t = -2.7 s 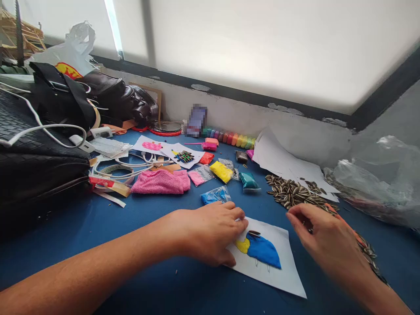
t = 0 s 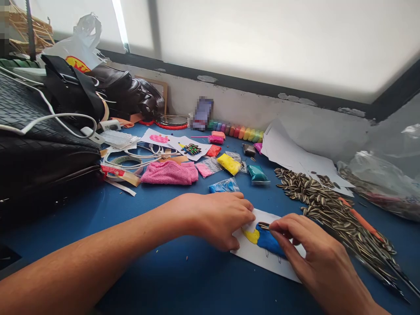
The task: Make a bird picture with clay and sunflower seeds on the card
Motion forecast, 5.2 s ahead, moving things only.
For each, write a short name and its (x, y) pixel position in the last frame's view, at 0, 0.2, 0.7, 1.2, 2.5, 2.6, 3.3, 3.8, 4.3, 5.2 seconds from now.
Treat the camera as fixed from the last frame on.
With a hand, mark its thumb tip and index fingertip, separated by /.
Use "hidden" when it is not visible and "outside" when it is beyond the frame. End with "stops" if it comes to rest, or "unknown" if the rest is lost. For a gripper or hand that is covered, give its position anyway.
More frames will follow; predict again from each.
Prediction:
white card with clay bird: hidden (270, 244) (269, 244) (270, 244) (272, 244) (274, 244) (277, 247) stops
striped sunflower seed: hidden hidden hidden hidden hidden hidden (302, 211) (303, 215) (288, 227) (288, 226)
right hand: (275, 230)/(271, 234) (273, 230)/(271, 235) (268, 228)/(270, 235) (269, 229)/(271, 236) (273, 231)/(277, 238) (283, 225)/(286, 234) (303, 213)/(301, 214) (304, 216)/(302, 221) (291, 227)/(283, 230) (293, 225)/(287, 231)

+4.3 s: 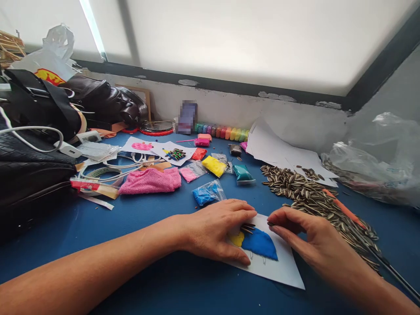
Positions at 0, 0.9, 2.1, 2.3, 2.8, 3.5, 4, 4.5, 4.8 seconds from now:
striped sunflower seed: (270, 224) (270, 223) (259, 227) (258, 228) (256, 227) (253, 227) (253, 227) (253, 228) (256, 229)
left hand: (248, 270)/(261, 221) (248, 270)/(257, 225) (244, 262)/(257, 227) (244, 262)/(260, 225) (245, 265)/(260, 224) stops
right hand: (272, 225)/(266, 228) (275, 222)/(270, 228) (269, 226)/(260, 229) (269, 227)/(258, 230) (267, 226)/(257, 233) (265, 226)/(257, 235) (263, 227)/(255, 237) (263, 228)/(256, 234) (289, 210)/(281, 213)

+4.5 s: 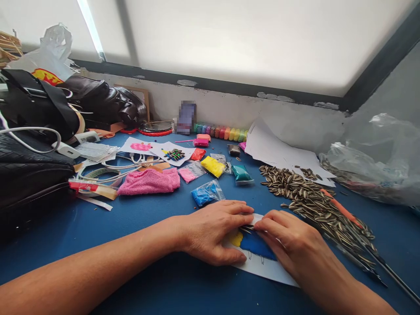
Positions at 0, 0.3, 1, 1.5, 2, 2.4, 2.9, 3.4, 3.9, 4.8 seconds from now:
striped sunflower seed: hidden hidden hidden (281, 218) (259, 236) (254, 231) (252, 230) (251, 230) (253, 232) (253, 232)
left hand: (245, 267)/(260, 225) (245, 266)/(256, 222) (244, 269)/(254, 215) (243, 268)/(253, 218) (241, 265)/(256, 223) (244, 265)/(254, 226) (245, 266)/(253, 231) (244, 265)/(254, 232) (242, 266)/(257, 225) (246, 276)/(255, 216)
right hand: (261, 228)/(254, 234) (287, 210)/(279, 213) (286, 205)/(285, 210) (286, 218)/(282, 223) (266, 233)/(261, 240) (262, 232)/(260, 239) (259, 230)/(259, 237) (258, 228)/(262, 242) (284, 212)/(283, 217) (293, 204)/(291, 207)

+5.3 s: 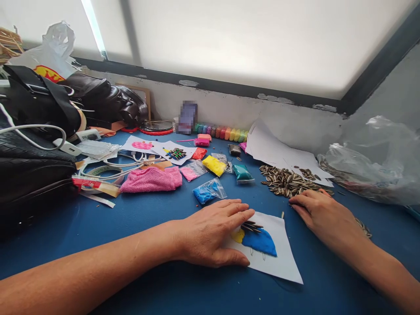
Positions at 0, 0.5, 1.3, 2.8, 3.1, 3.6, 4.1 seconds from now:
striped sunflower seed: (283, 214) (283, 214) (278, 216) (269, 231) (264, 230) (258, 227) (257, 227)
left hand: (248, 270)/(255, 213) (251, 283)/(259, 216) (255, 276)/(259, 213) (256, 270)/(258, 211) stops
right hand: (293, 203)/(290, 205) (295, 200)/(290, 201) (280, 219)/(272, 216) (279, 232)/(270, 234) (272, 229)/(273, 238) (267, 228)/(269, 238) (265, 227)/(268, 238)

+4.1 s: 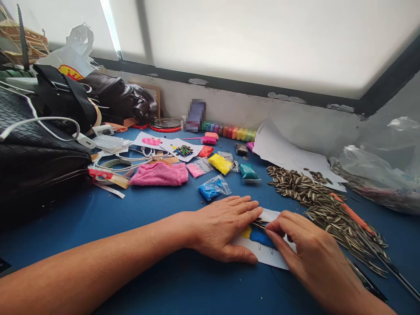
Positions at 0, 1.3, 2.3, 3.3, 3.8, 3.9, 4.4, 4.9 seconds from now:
striped sunflower seed: hidden hidden hidden hidden hidden hidden (294, 215) (264, 240)
right hand: (270, 227)/(273, 239) (270, 226)/(268, 234) (293, 219)/(289, 221) (287, 220)/(290, 228) (284, 222)/(284, 233) (287, 221)/(288, 233) (295, 216)/(295, 223) (273, 240)/(269, 248)

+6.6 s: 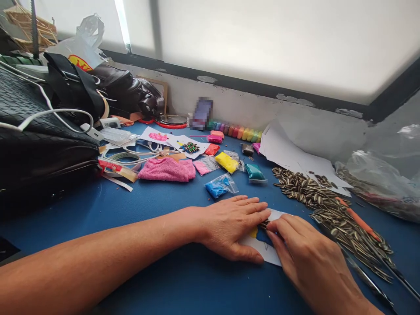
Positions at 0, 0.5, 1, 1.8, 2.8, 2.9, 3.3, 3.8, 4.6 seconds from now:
white card with clay bird: hidden (271, 238) (276, 239) (278, 239) (278, 239) (278, 239) (277, 241) (276, 240) (281, 241)
striped sunflower seed: hidden hidden hidden hidden (309, 211) (305, 213) (307, 215) (301, 222) (303, 217)
right hand: (272, 229)/(271, 239) (275, 229)/(274, 235) (320, 204)/(319, 210) (317, 218)/(312, 219) (313, 212)/(306, 212) (314, 212)/(305, 212) (321, 208)/(312, 208) (305, 222)/(305, 230) (313, 218)/(301, 220)

